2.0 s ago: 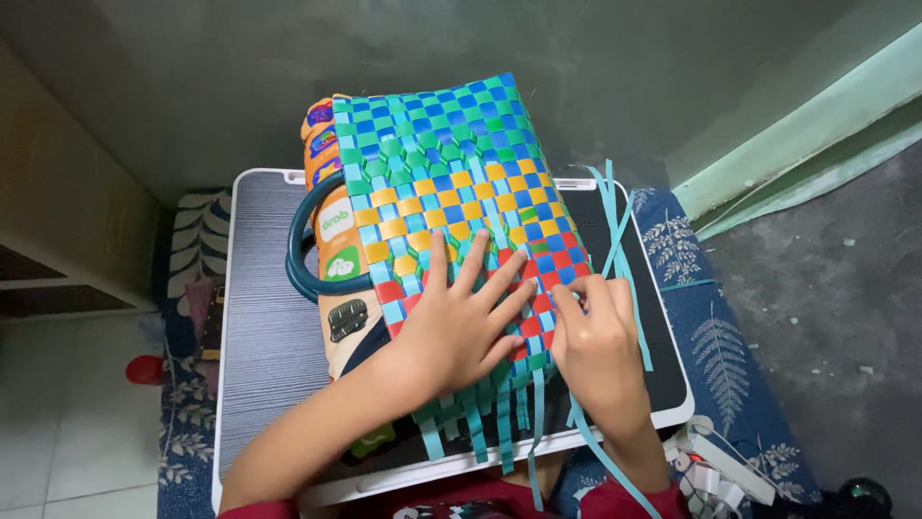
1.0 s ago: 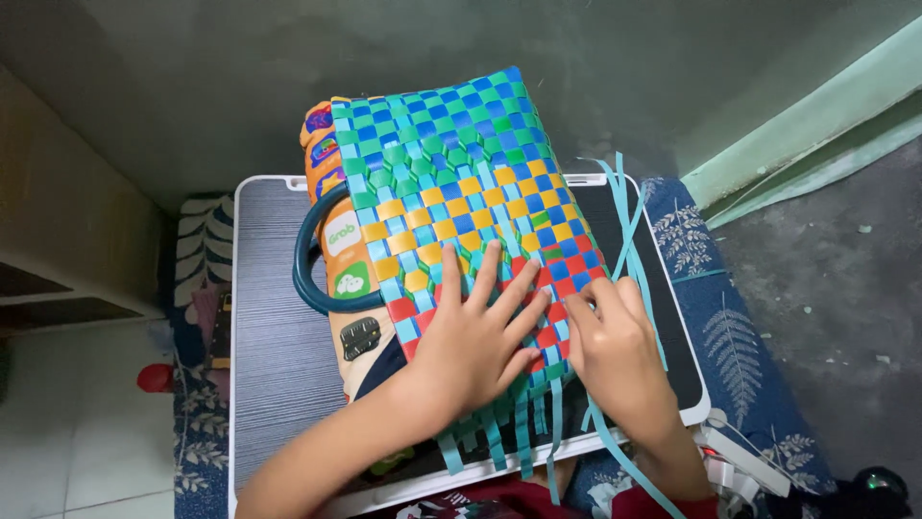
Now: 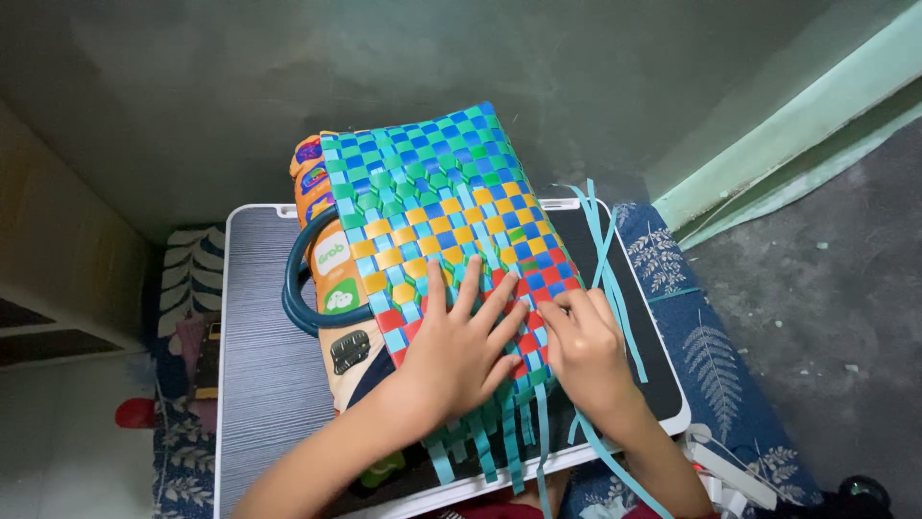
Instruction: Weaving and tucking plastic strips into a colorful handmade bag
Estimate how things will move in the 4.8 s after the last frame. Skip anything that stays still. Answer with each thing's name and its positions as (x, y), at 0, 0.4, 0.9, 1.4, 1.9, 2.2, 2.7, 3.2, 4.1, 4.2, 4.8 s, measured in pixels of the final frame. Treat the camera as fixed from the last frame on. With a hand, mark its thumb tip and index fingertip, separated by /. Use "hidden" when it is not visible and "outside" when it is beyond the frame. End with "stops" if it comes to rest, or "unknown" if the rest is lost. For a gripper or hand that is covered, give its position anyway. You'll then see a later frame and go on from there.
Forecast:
long light-blue plastic strip: (585, 425) (573, 427) (573, 427) (583, 414) (572, 381) (578, 400) (579, 407) (580, 429) (587, 449) (584, 439) (568, 426)
left hand: (518, 359)/(523, 307) (513, 362)/(519, 309) (497, 395)/(521, 328) (580, 200)/(569, 175) (562, 207)/(553, 189) stops
right hand: (546, 306)/(541, 310) (579, 289)/(571, 249) (572, 333)/(557, 294) (559, 311)/(556, 298) (568, 317)/(560, 315) (563, 314)/(568, 305) (560, 328)/(558, 318) (557, 335)/(554, 328) (557, 334)/(549, 323) (557, 335)/(551, 323) (568, 427)/(571, 462)

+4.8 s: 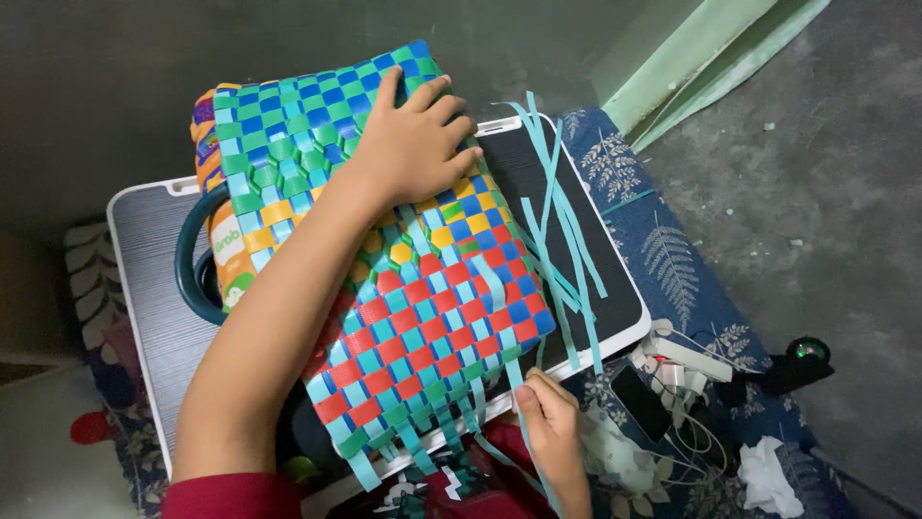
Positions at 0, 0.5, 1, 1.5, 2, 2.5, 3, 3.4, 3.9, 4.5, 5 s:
long light-blue plastic strip: (517, 389) (515, 391) (511, 383) (509, 409) (500, 395) (495, 387) (497, 385) (500, 403) (502, 394) (499, 383) (504, 395)
right hand: (521, 384)/(528, 415) (545, 346)/(539, 327) (472, 287)/(491, 279) (477, 298)/(494, 294) (486, 301)/(492, 289) (489, 298)/(483, 299) (479, 302)/(473, 295) (477, 304)/(472, 294) (492, 296)/(483, 293) (486, 301)/(478, 294) (491, 300)/(484, 289)

